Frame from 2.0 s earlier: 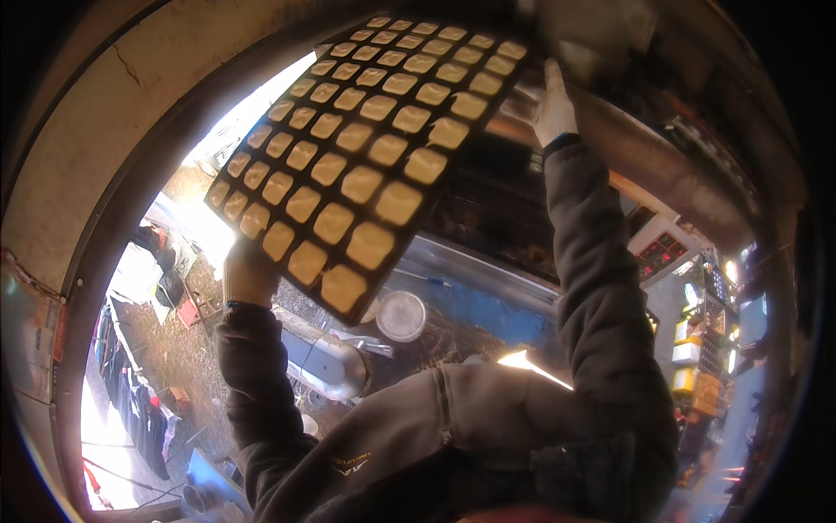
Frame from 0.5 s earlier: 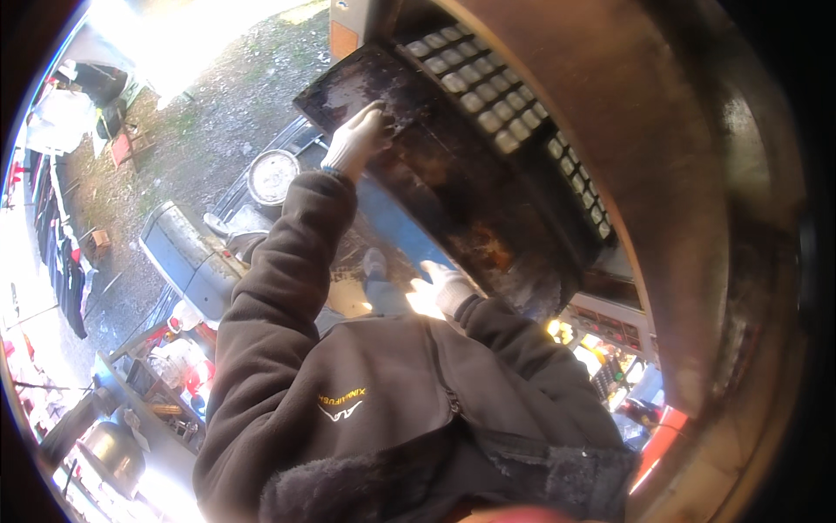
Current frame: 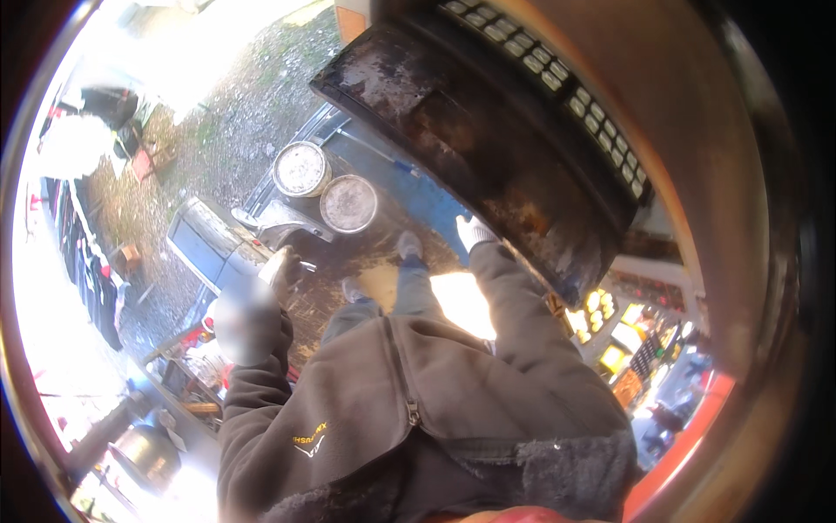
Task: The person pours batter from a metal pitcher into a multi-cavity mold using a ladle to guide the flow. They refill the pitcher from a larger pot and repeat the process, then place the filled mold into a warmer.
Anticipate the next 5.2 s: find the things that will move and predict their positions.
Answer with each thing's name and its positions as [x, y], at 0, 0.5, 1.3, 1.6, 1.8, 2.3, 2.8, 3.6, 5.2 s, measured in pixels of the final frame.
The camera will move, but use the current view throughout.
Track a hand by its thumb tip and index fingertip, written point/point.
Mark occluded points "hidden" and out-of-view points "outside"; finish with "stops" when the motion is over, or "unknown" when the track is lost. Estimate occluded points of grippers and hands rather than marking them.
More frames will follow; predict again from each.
steel oven door with black handle: [470, 160] [541, 133] [607, 275] stops
white knit glove with blue cuff: [278, 272] [304, 239] [432, 247] [507, 282] [558, 378] [472, 512] outside outside outside
white knit glove with blue cuff: [473, 233] [581, 203] outside outside [547, 470] [436, 522] outside [297, 518] outside
left hand: [292, 253]/[298, 253] [322, 235]/[328, 232] [471, 272]/[462, 277] [545, 325]/[537, 323] [581, 426]/[585, 414] outside outside outside outside
right hand: [457, 216]/[474, 213] [579, 202]/[605, 190] [646, 519]/outside [642, 519]/outside [605, 490]/[611, 484] outside outside outside outside

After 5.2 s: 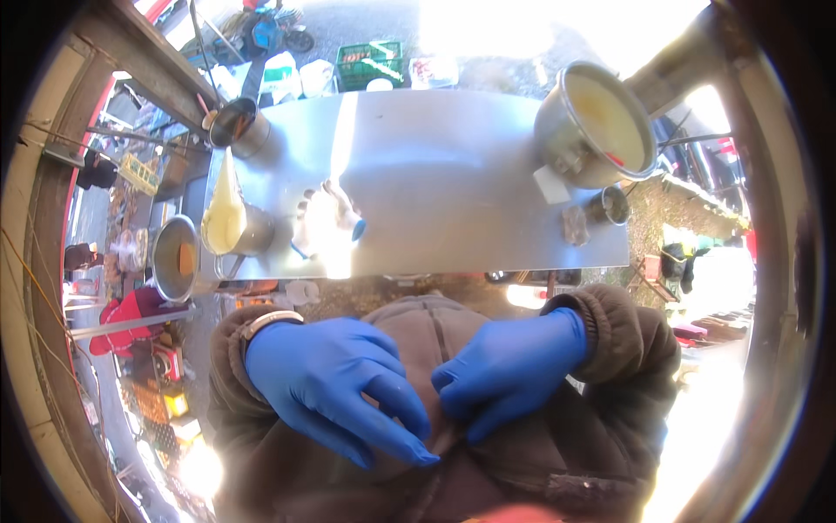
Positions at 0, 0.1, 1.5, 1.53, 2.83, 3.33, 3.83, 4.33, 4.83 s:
left hand: [367, 456]/[420, 448] [370, 471]/[428, 470] [382, 332]/[388, 324] [384, 332]/[391, 325] [353, 399]/[353, 383] [349, 466]/[351, 450] [379, 451]/[377, 441] [423, 455]/[420, 447] [441, 453]/[439, 448]
right hand: [475, 437]/[462, 415] [467, 443]/[458, 424] [440, 320]/[430, 316] [443, 321]/[432, 316] [403, 344]/[395, 339] [368, 381]/[355, 373] [339, 372]/[328, 368] [369, 335]/[365, 333] [402, 220]/[402, 217]

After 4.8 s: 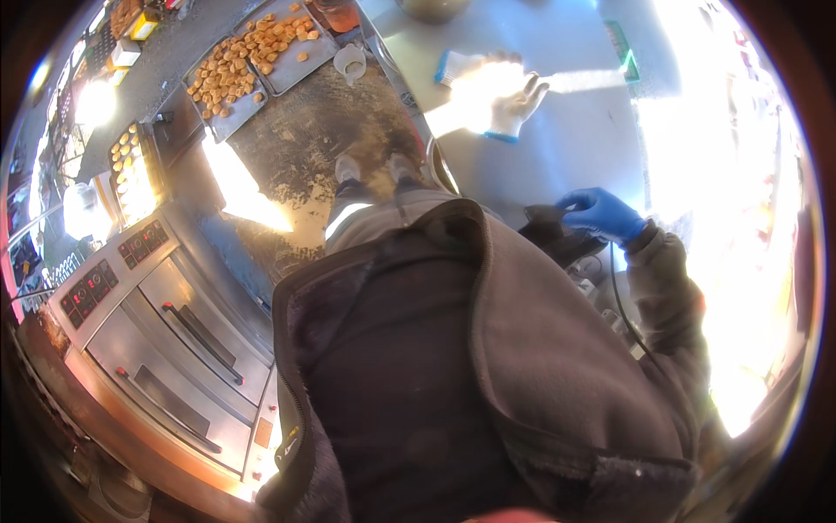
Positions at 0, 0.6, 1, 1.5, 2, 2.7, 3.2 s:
black waist pouch: [562, 238] [589, 201] [626, 191] [636, 206] stops
left hand: [303, 355]/[302, 345] [303, 353]/[300, 343] [295, 314]/[293, 304] [389, 211]/[403, 199] [470, 165]/[470, 194] [460, 155]/[456, 183] [399, 113]/[399, 162]
right hand: [562, 218]/[555, 209] [613, 174]/[604, 166] [637, 175]/[631, 154] [612, 272]/[606, 280] [447, 220]/[431, 215] [457, 211]/[445, 211] [446, 196]/[436, 187]

